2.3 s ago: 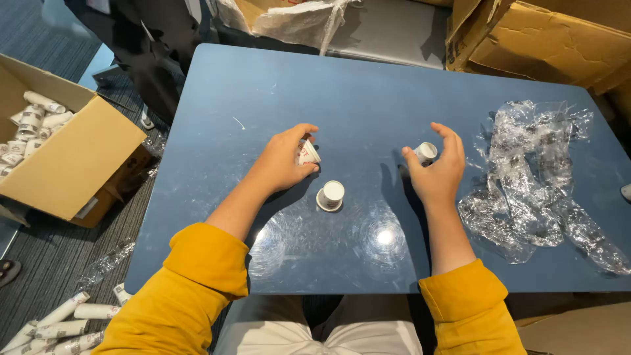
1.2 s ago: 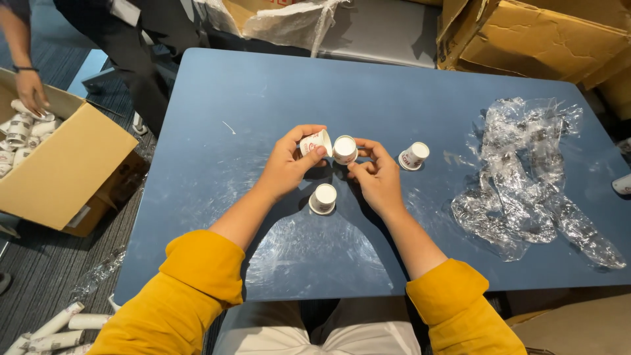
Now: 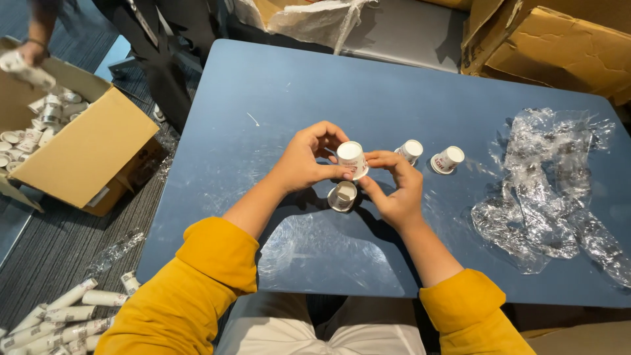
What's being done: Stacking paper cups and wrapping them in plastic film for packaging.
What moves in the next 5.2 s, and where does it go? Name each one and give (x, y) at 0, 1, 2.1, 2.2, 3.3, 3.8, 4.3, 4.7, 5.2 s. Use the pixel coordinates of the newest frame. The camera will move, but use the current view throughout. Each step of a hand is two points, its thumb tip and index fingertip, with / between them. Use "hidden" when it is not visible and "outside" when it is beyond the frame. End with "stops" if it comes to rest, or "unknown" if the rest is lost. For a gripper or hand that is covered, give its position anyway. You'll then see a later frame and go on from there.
white paper cup: (351, 160) (350, 187) hidden hidden hidden hidden hidden hidden hidden
white paper cup: (409, 152) (409, 152) (401, 155) (394, 156) (354, 189) (347, 195) hidden hidden hidden
white paper cup: (448, 160) (448, 160) (448, 160) (448, 160) (448, 160) (448, 160) (459, 161) (423, 154) (367, 159)
left hand: (350, 175)/(346, 142) (343, 196)/(351, 175) (346, 148)/(348, 143) (349, 150)/(351, 142) (343, 197)/(346, 186) (343, 201)/(340, 194) (343, 157)/(332, 161) (349, 160)/(348, 149) (359, 172)/(360, 148)
right hand: (358, 178)/(371, 161) (359, 196)/(357, 175) (395, 162)/(402, 142) (389, 162)/(400, 139) (361, 201)/(358, 183) (355, 205)/(355, 197) (462, 158)/(481, 139) (416, 158)/(434, 133) (365, 168)/(377, 139)

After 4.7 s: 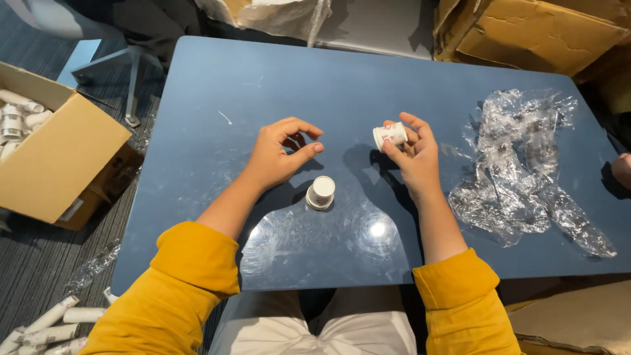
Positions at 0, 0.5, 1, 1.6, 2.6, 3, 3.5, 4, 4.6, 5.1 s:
white paper cup: (390, 136) (338, 144) (356, 139) (347, 155) (325, 181) (319, 189) hidden hidden hidden hidden
white paper cup: hidden hidden (322, 142) (297, 137) (297, 137) (297, 137) (300, 144) (328, 152) (329, 167) (325, 178)
left hand: (321, 147)/(319, 136) (331, 158)/(331, 135) (320, 155)/(319, 134) (307, 138)/(304, 115) (317, 190)/(329, 172) (310, 201)/(319, 185) (304, 160)/(305, 127) (317, 165)/(332, 129) (329, 178)/(349, 141) (322, 189)/(339, 157)
right hand: (387, 142)/(403, 117) (338, 155)/(347, 126) (356, 145)/(363, 120) (358, 165)/(353, 140) (333, 192)/(333, 165) (326, 204)/(330, 189) (344, 160)/(345, 145) (343, 167)/(345, 148) (336, 183)/(343, 153) (335, 189)/(335, 165)

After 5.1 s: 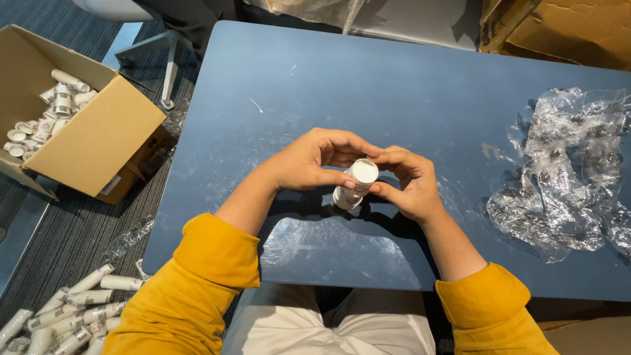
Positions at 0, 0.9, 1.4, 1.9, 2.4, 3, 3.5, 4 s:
white paper cup: (361, 176) (348, 189) hidden hidden hidden hidden hidden hidden
left hand: (356, 187)/(377, 153) (335, 207)/(369, 164) (317, 210)/(337, 178) unknown
right hand: (369, 187)/(371, 161) (353, 209)/(347, 178) (363, 232)/(372, 175) outside outside outside outside outside

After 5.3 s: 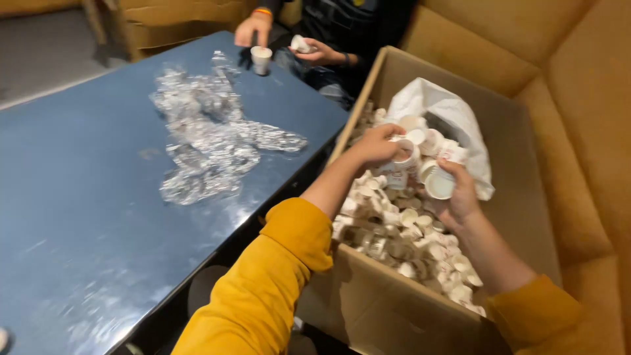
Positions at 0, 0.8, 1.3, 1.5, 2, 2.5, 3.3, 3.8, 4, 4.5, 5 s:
stack of upside-down paper cups: hidden (36, 285) (36, 285) (36, 285) (36, 285) (36, 285) (36, 285) (36, 285) (36, 285) (32, 297) (19, 303)
bunch of paper cups: (422, 160) (160, 164) (175, 171) (176, 176) (167, 183) (166, 179) (161, 182) stops
short stack of paper cups: hidden hidden hidden hidden (179, 228) (199, 251) (215, 196) (221, 196) (222, 193) stops
left hand: (405, 156)/(405, 134) (139, 186)/(126, 162) (152, 185)/(137, 166) (142, 188)/(134, 166) (136, 180)/(113, 161) (138, 180)/(107, 160) (128, 180)/(109, 164) (126, 180)/(98, 164) (98, 203)/(71, 187) (62, 305)/(24, 269) (25, 317)/outside
right hand: (441, 161)/(429, 154) (163, 169)/(161, 159) (178, 180)/(182, 157) (178, 184)/(181, 151) (178, 194)/(180, 161) (171, 273)/(174, 242) (207, 200)/(200, 167) (199, 201)/(208, 167) (202, 199)/(212, 166) (225, 195)/(217, 172) (220, 196)/(223, 177)

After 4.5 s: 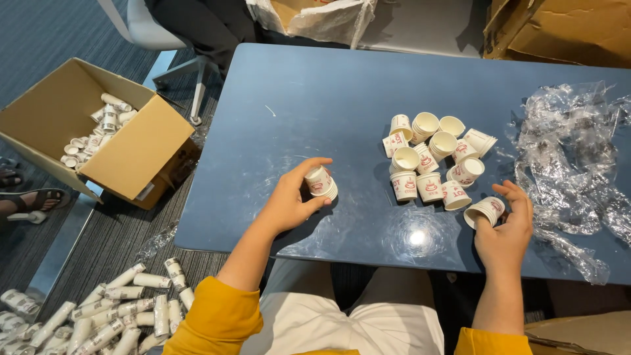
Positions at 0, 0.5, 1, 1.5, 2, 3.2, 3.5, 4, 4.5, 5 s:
short stack of paper cups: (484, 212) (482, 208) (484, 210) (484, 209) (484, 208) (509, 205) (434, 168) (350, 127) (353, 136) (354, 139)
left hand: (330, 203)/(331, 162) (318, 197)/(318, 152) (319, 195)/(319, 151) (318, 197)/(318, 151) (322, 208)/(319, 153) (344, 214)/(334, 149) (320, 147)/(326, 123) (347, 137)/(351, 109) (355, 149)/(357, 116) (356, 156)/(351, 115)
right hand: (481, 211)/(496, 187) (469, 206)/(490, 193) (470, 207)/(491, 195) (470, 206)/(491, 195) (472, 205)/(491, 192) (514, 203)/(532, 197) (431, 172)/(453, 154) (347, 144)/(353, 111) (360, 128)/(368, 112) (365, 128)/(373, 111)

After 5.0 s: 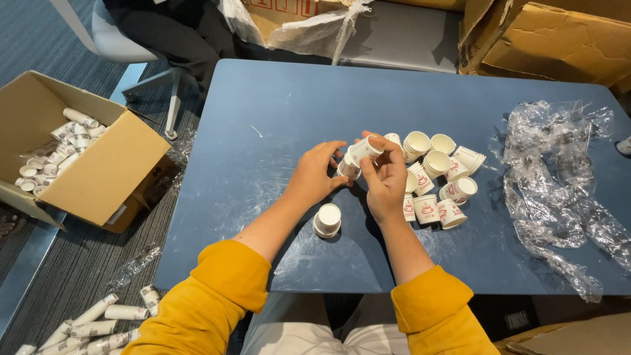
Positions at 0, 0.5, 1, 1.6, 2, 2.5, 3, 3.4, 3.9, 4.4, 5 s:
short stack of paper cups: (348, 168) (347, 165) (375, 161) stops
dented white paper cup: (365, 150) (350, 158) (346, 163) (336, 169) (337, 192) (327, 210) (328, 218) (328, 217) (325, 220) (326, 222) hidden
left hand: (352, 186)/(345, 145) (339, 179)/(354, 140) (336, 165)/(343, 146) (324, 168)/(335, 154) (322, 198)/(332, 177) (315, 213)/(323, 200) (316, 214)/(323, 207) (317, 214)/(324, 207) (320, 219)/(319, 218) (320, 220)/(322, 216) (365, 173)/(372, 147)
right hand: (363, 160)/(370, 142) (345, 170)/(348, 154) (343, 168)/(352, 150) (345, 169)/(349, 152) (344, 197)/(348, 180) (338, 214)/(336, 193) (338, 222)/(335, 204) (337, 222)/(334, 202) (335, 226)/(327, 212) (338, 229)/(333, 212) (395, 243)/(399, 235)

